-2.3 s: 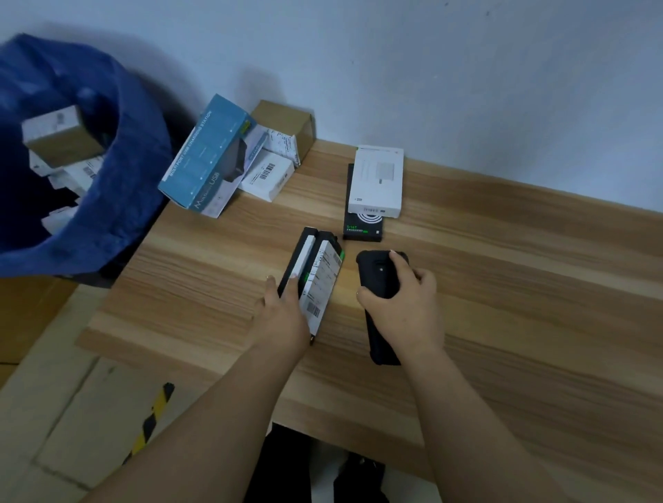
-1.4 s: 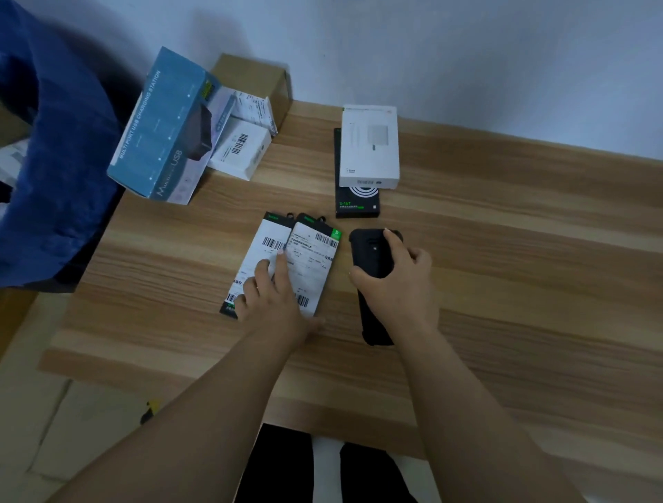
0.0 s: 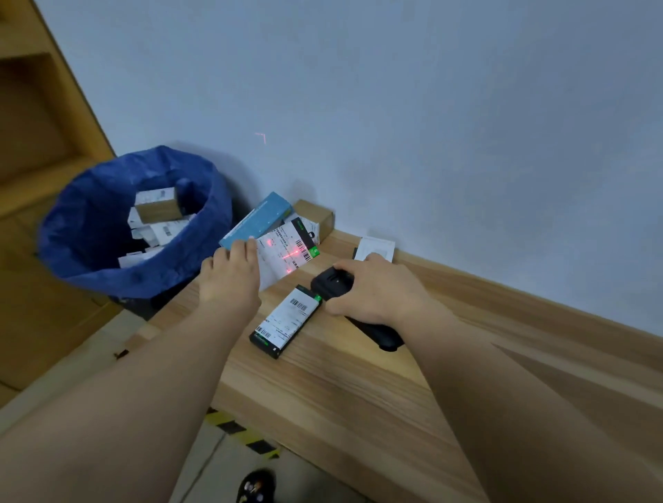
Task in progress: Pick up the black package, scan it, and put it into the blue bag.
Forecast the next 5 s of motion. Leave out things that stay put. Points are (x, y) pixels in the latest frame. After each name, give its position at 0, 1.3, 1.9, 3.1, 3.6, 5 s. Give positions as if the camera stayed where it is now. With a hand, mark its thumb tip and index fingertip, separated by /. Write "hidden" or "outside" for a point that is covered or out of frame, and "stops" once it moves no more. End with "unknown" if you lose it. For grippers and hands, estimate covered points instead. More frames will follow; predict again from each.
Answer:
black handheld scanner: (357, 308) outside (63, 185) (155, 250) (141, 214) outside
slim black package with white label: (283, 252) outside (3, 164) (147, 245) hidden hidden
left hand: (255, 295)/(249, 234) outside (11, 191)/outside (126, 264)/(147, 234) (145, 211)/(158, 192) (433, 402)/(457, 356)
right hand: (325, 299)/(331, 266) outside (41, 174)/(68, 156) (153, 238)/(182, 239) (135, 203)/(169, 201) (460, 485)/outside

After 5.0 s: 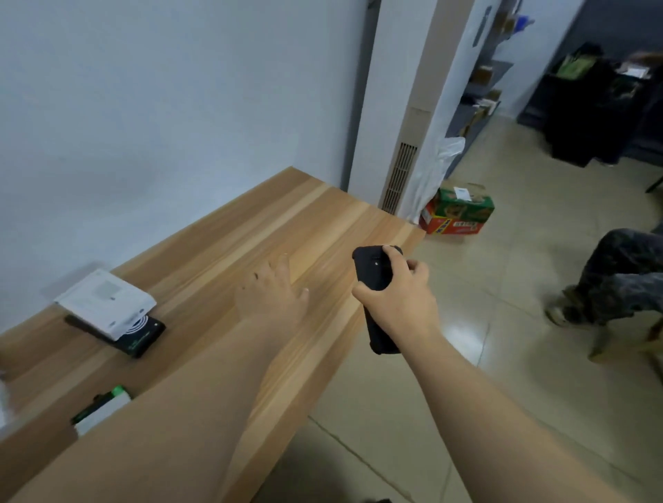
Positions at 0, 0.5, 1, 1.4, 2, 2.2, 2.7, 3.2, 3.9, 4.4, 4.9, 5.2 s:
black handheld scanner: (380, 299) (279, 266) (195, 341) (184, 376) (206, 374) (217, 356) (258, 315) (268, 306) outside hidden hidden hidden
slim black package with white label: (102, 414) (102, 414) (102, 414) (118, 433) (117, 430) (106, 418) (112, 381) (107, 406) hidden hidden hidden hidden
left hand: (306, 282)/(280, 252) (203, 276)/(156, 280) (126, 402)/(67, 430) (156, 427)/(85, 454) (161, 436)/(81, 460) (154, 434)/(60, 451) (156, 424)/(61, 409) (164, 441)/(56, 443) unknown
right hand: (360, 280)/(387, 243) (258, 261)/(261, 230) (167, 348)/(162, 309) (156, 383)/(157, 342) (180, 381)/(177, 343) (192, 365)/(178, 329) (243, 333)/(194, 307) (257, 327)/(199, 310) outside unknown

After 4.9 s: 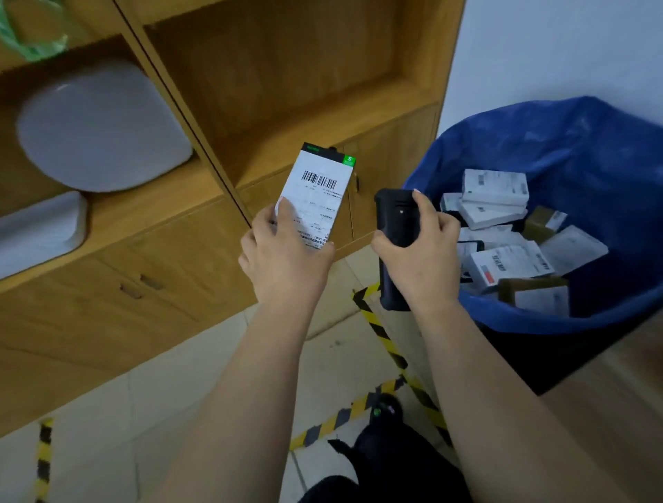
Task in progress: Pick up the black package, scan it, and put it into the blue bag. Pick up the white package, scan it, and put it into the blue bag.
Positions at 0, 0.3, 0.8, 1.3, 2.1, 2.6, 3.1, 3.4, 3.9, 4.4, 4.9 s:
black handheld scanner: (398, 249) (442, 207) (499, 205) (514, 247) (526, 247) (544, 210) (535, 307) outside hidden hidden hidden
slim black package with white label: (314, 199) (388, 158) (484, 167) (489, 224) (491, 229) (480, 235) stops
left hand: (329, 240)/(282, 196) (396, 183)/(364, 142) (471, 172)/(468, 137) (481, 225)/(483, 195) (497, 219)/(502, 193) (499, 168)/(502, 137) (520, 248)/(539, 206) (633, 387)/outside outside unknown
right hand: (379, 230)/(419, 189) (426, 193)/(465, 163) (496, 186)/(550, 183) (509, 233)/(555, 240) (522, 232)/(562, 233) (539, 187)/(597, 180) (539, 272)/(645, 284) outside unknown

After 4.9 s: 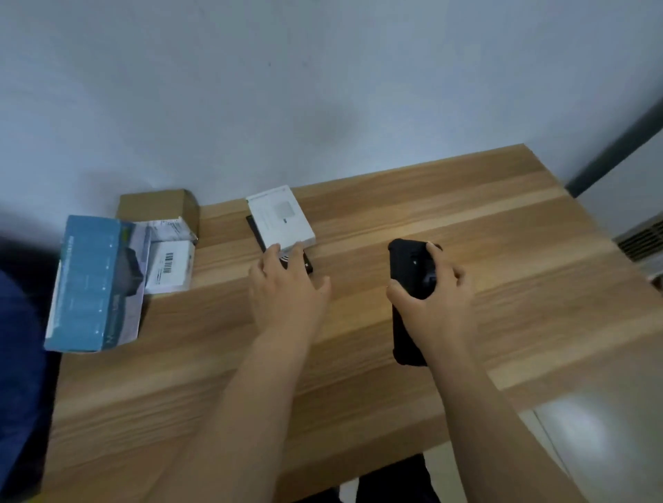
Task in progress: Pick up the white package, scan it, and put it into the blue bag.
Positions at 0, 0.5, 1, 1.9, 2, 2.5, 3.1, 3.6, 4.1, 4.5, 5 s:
black handheld scanner: (413, 301) (362, 227) (355, 228) (333, 310) (326, 316) (280, 343) (269, 341) (291, 319) (403, 305) (415, 334) outside
white flat package: (281, 219) (281, 219) (276, 218) (257, 321) (250, 321) (200, 358) (189, 366) (181, 315) (221, 312) (175, 385) outside
left hand: (324, 269)/(294, 237) (317, 226)/(283, 208) (314, 231)/(284, 209) (294, 329)/(259, 310) (282, 336)/(250, 310) (209, 372)/(166, 373) (240, 370)/(157, 389) (231, 353)/(132, 328) (275, 367)/(172, 336) (267, 412)/(110, 454) unknown
right hand: (395, 279)/(432, 240) (346, 217)/(360, 188) (339, 220)/(350, 194) (311, 302)/(321, 261) (304, 306)/(314, 264) (255, 340)/(265, 292) (246, 338)/(259, 290) (262, 325)/(247, 267) (379, 330)/(334, 272) (391, 376)/(328, 302) unknown

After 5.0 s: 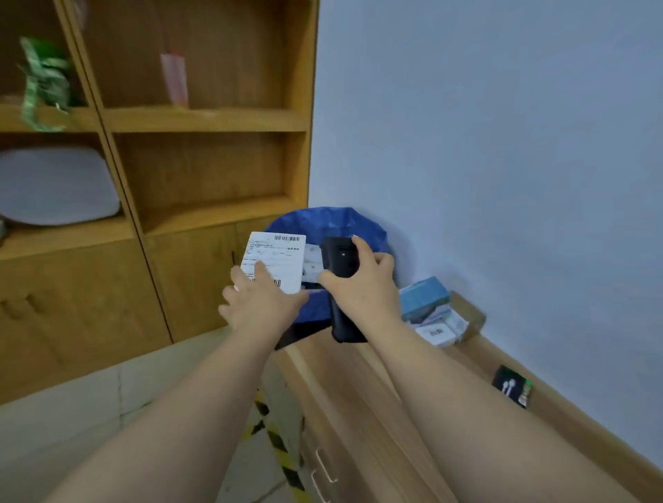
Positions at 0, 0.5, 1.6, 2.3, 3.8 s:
black handheld scanner: (344, 288) (224, 212) (333, 199) (325, 270) (280, 228)
white flat package: (272, 265) (155, 202) (308, 189) (320, 259) (275, 211)
left hand: (305, 289)/(256, 260) (170, 215)/(125, 187) (307, 200)/(304, 184) (312, 265)/(320, 251) (303, 224)/(323, 219)
right hand: (322, 271)/(353, 233) (204, 197)/(236, 173) (328, 190)/(350, 186) (326, 260)/(348, 267) (291, 214)/(310, 217)

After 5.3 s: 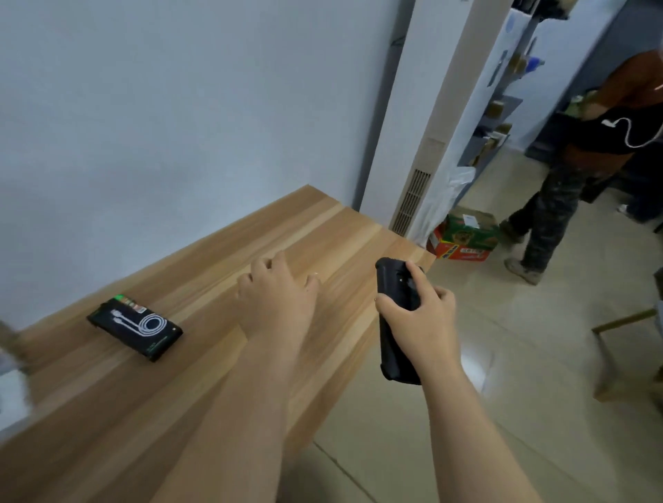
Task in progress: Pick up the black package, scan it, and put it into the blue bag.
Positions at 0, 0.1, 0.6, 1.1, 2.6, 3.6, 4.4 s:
black handheld scanner: (401, 319) (377, 295) (280, 237) (233, 265) (246, 310) (218, 310) (234, 243)
black package with cable picture: (135, 327) (135, 327) (135, 327) (135, 327) (159, 380) (117, 337) (92, 298)
left hand: (312, 268)/(276, 246) (291, 251)/(257, 235) (219, 238)/(181, 240) (183, 291)/(150, 295) (192, 370)/(147, 387) (155, 359)/(75, 346) (125, 331)/(40, 295)
right hand: (383, 294)/(410, 255) (360, 271)/(383, 235) (259, 226)/(259, 198) (214, 262)/(210, 238) (225, 308)/(221, 284) (194, 314)/(174, 291) (212, 249)/(177, 235)

